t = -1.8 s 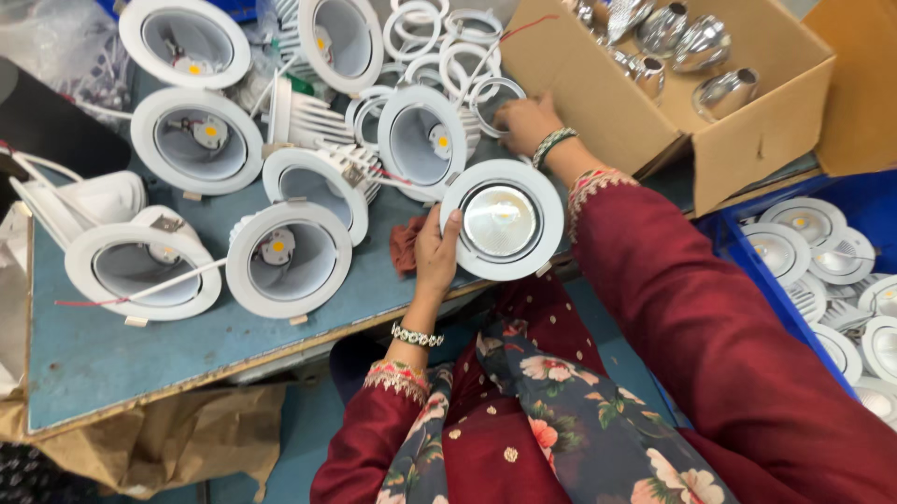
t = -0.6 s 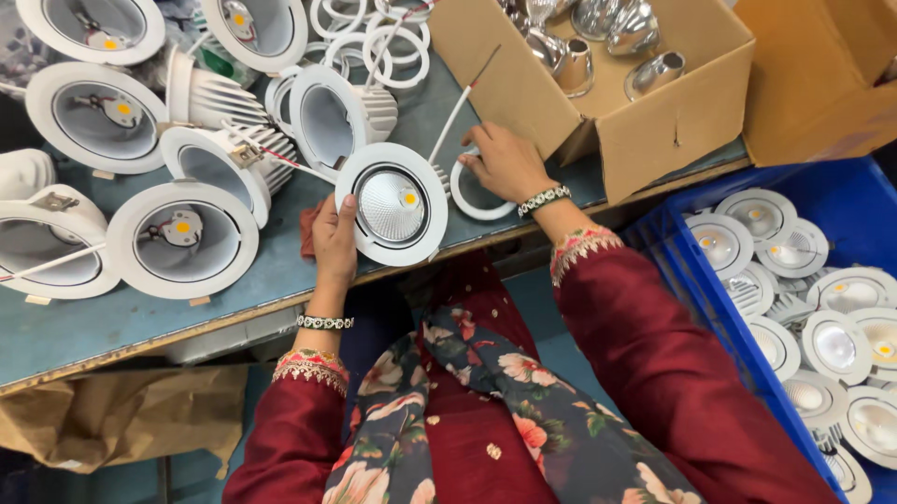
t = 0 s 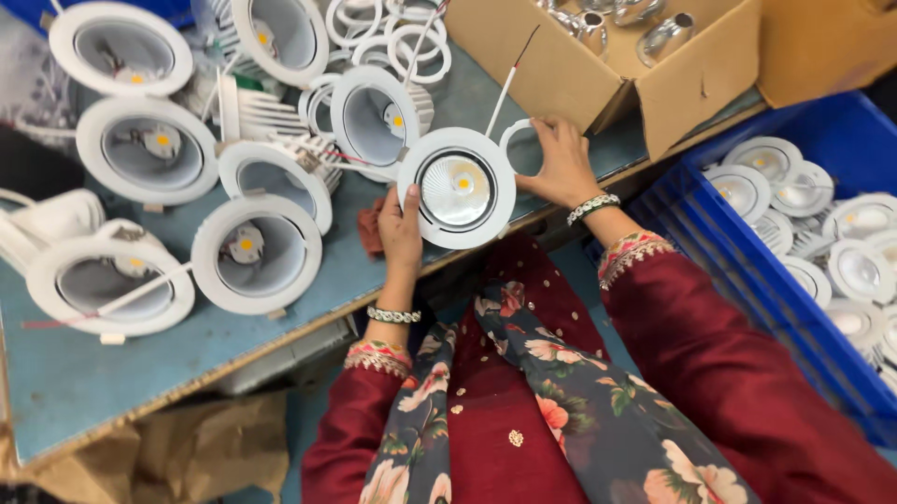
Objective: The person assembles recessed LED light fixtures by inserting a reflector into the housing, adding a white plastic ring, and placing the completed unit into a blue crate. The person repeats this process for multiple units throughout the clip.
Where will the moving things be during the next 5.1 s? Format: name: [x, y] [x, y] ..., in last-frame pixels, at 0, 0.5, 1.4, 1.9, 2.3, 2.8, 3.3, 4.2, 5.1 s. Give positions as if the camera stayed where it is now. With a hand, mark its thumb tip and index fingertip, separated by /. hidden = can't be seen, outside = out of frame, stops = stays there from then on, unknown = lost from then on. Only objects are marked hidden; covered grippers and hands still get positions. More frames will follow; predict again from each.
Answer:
white LED downlight fixture: [455, 188] [430, 185] [434, 174] [421, 170] [423, 169] [427, 171] [434, 172] [458, 175] [672, 190]
white plastic ring: [527, 150] [476, 178] [458, 178] [451, 176] [451, 174] [451, 175] [453, 177] [470, 179] [595, 238]
left hand: [413, 189]/[421, 181] [425, 147]/[431, 172] [412, 140]/[428, 171] [410, 141]/[427, 167] [409, 142]/[425, 171] [407, 140]/[423, 167] [409, 140]/[420, 174] [411, 144]/[421, 176] [603, 176]/[599, 179]
right hand: [511, 179]/[536, 123] [483, 236]/[450, 148] [499, 216]/[420, 173] [473, 220]/[425, 179] [468, 218]/[424, 173] [455, 216]/[420, 177] [458, 200]/[419, 169] [457, 172]/[435, 97] [602, 228]/[605, 231]

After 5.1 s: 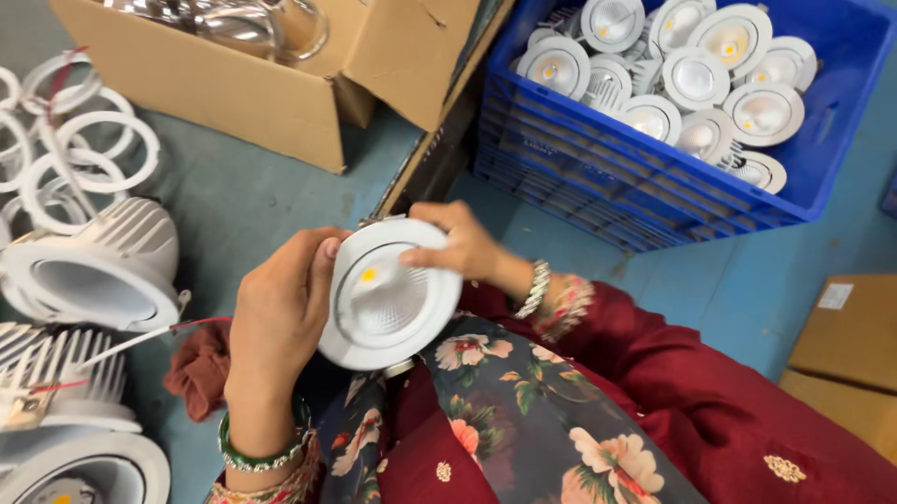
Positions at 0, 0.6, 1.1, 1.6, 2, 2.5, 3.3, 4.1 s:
white LED downlight fixture: [390, 293] [650, 30] [619, 42] [591, 53] [598, 35] stops
white plastic ring: [387, 293] [648, 29] hidden hidden hidden hidden hidden hidden
reddish-brown cloth: [200, 367] [200, 367] [200, 367] [200, 367] [200, 367] [200, 367] [191, 376] [285, 394]
left hand: [335, 237]/[341, 231] [364, 191]/[335, 163] [365, 237]/[332, 210] [361, 237]/[330, 210] [355, 233]/[325, 211] [208, 425]/[185, 421] [185, 412]/[166, 409] [251, 390]/[256, 376]
right hand: [396, 260]/[410, 243] [650, 43]/[669, 44] unknown

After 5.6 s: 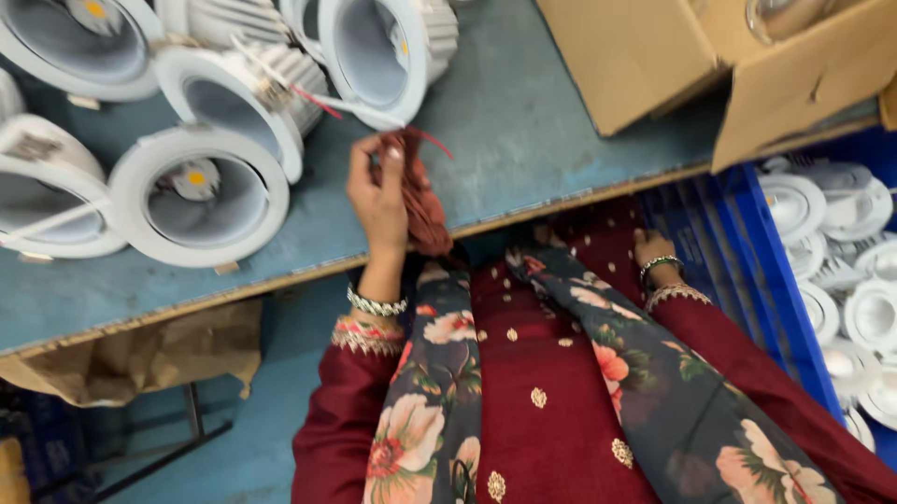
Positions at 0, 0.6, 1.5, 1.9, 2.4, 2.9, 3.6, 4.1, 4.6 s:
white LED downlight housing: [383, 50] [383, 50] [492, 131] [482, 134] [486, 135] [486, 130] [484, 129] [483, 134] [497, 122]
reddish-brown cloth: [419, 196] [420, 194] [435, 173] [486, 126] [489, 142] [489, 135] [491, 131] [490, 135] [438, 166]
left hand: [395, 149]/[396, 147] [393, 151]/[399, 147] [433, 163]/[427, 144] [480, 147]/[494, 120] [486, 156]/[493, 135] [481, 168]/[496, 122] [482, 151]/[492, 132] [481, 163]/[494, 135] [411, 133]/[412, 88]
right hand: [632, 223]/[642, 226] [596, 238]/[593, 225] [505, 165]/[519, 71] [501, 164]/[517, 77] [499, 159]/[512, 84] [495, 167]/[510, 86] [495, 164]/[507, 83] [497, 159]/[506, 83] [505, 167]/[529, 71]

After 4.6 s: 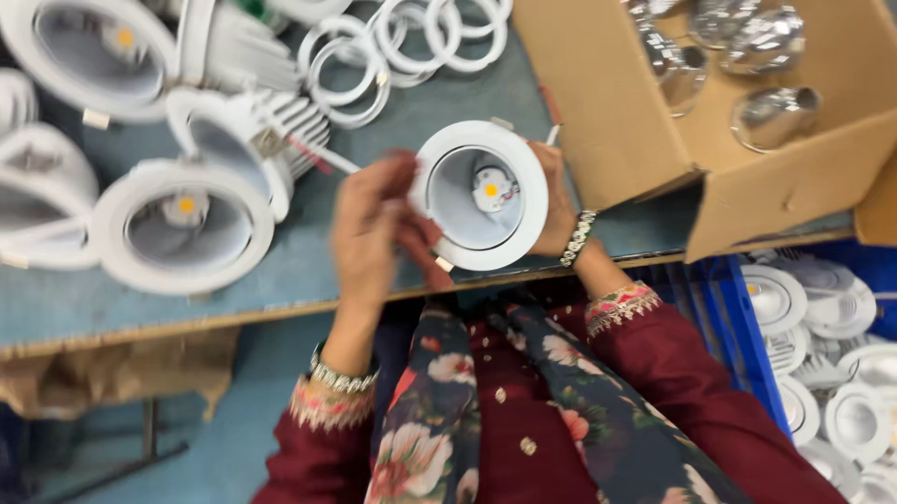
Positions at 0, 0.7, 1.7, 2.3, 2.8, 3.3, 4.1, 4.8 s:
white LED downlight housing: [478, 195] [478, 192] [481, 191] [465, 143] [443, 169] [449, 150] [483, 196] [485, 197]
reddish-brown cloth: [418, 231] hidden [387, 116] stops
silver cone reflector: hidden hidden hidden hidden hidden [722, 139] [473, 181] [470, 179]
left hand: [390, 204]/[395, 164] [478, 247]/[462, 195] [482, 259]/[455, 196] [480, 212]/[446, 152] [466, 204]/[426, 162] [467, 213]/[428, 165] [472, 266]/[435, 172] [473, 265]/[441, 183]
right hand: [485, 233]/[510, 152] [500, 253]/[516, 170] [567, 173]/[554, 152] unknown

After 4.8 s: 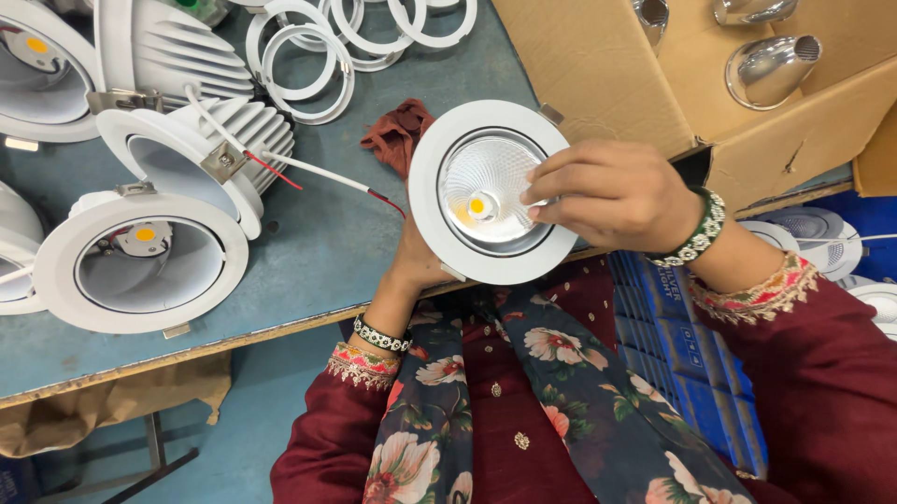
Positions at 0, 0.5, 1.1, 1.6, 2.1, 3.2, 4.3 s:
white LED downlight housing: [495, 192] [498, 193] [496, 188] [496, 190] [497, 190] [510, 216] [501, 194]
silver cone reflector: [491, 189] [490, 196] [500, 194] [504, 192] [502, 193] [510, 213] [503, 194]
left hand: [487, 265]/[446, 180] [492, 267]/[444, 169] [488, 263]/[453, 178] [488, 268]/[445, 176] [488, 269]/[447, 174] [502, 273]/[455, 192] [496, 246]/[444, 183]
right hand: [542, 212]/[541, 209] [529, 250]/[531, 215] [514, 253]/[508, 198] [518, 248]/[502, 187] [517, 249]/[498, 191] [511, 271]/[510, 218] [584, 68]/[571, 56]

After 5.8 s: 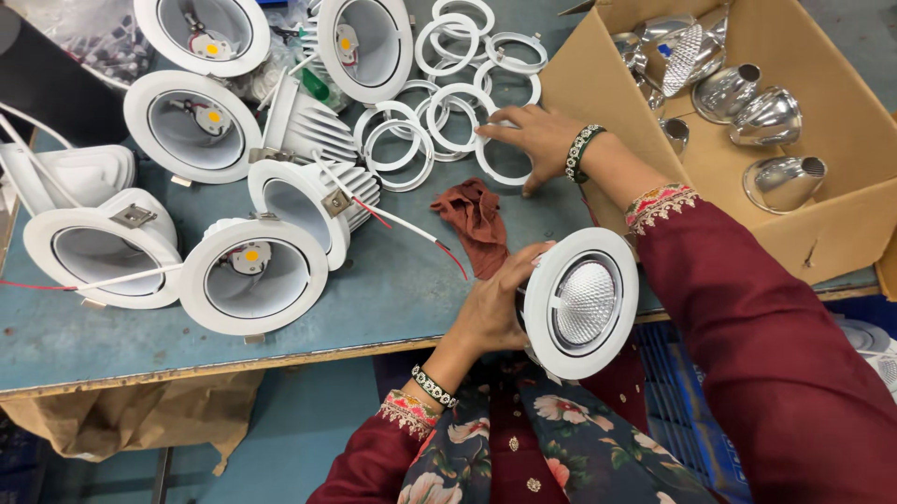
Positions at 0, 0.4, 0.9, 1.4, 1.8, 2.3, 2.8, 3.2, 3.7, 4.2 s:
white LED downlight housing: [579, 302] [551, 266] [546, 264] [543, 269] [545, 269] [545, 268] [547, 265] [545, 246] [542, 246] [506, 233]
silver cone reflector: [584, 301] [553, 264] [549, 263] [552, 268] [553, 268] [549, 268] [544, 272] [551, 241] [547, 240] [505, 230]
white plastic ring: [507, 151] [515, 92] [574, 242] [549, 253] [547, 256] [539, 254] [528, 258] [541, 245] [537, 245] [515, 229]
left hand: [556, 328]/[536, 261] [539, 311]/[491, 230] [541, 315]/[490, 229] [543, 313]/[492, 233] [542, 317]/[490, 237] [544, 315]/[492, 241] [544, 311]/[501, 233] [543, 301]/[488, 219] [537, 297]/[483, 217] [540, 276]/[512, 212]
right hand: [528, 198]/[477, 129] [511, 121]/[506, 56] [550, 300]/[568, 195] [523, 313]/[540, 208] [524, 315]/[530, 215] [518, 310]/[512, 226] [519, 310]/[510, 226] [531, 277]/[534, 168] [526, 272]/[539, 164] [511, 235]/[532, 163]

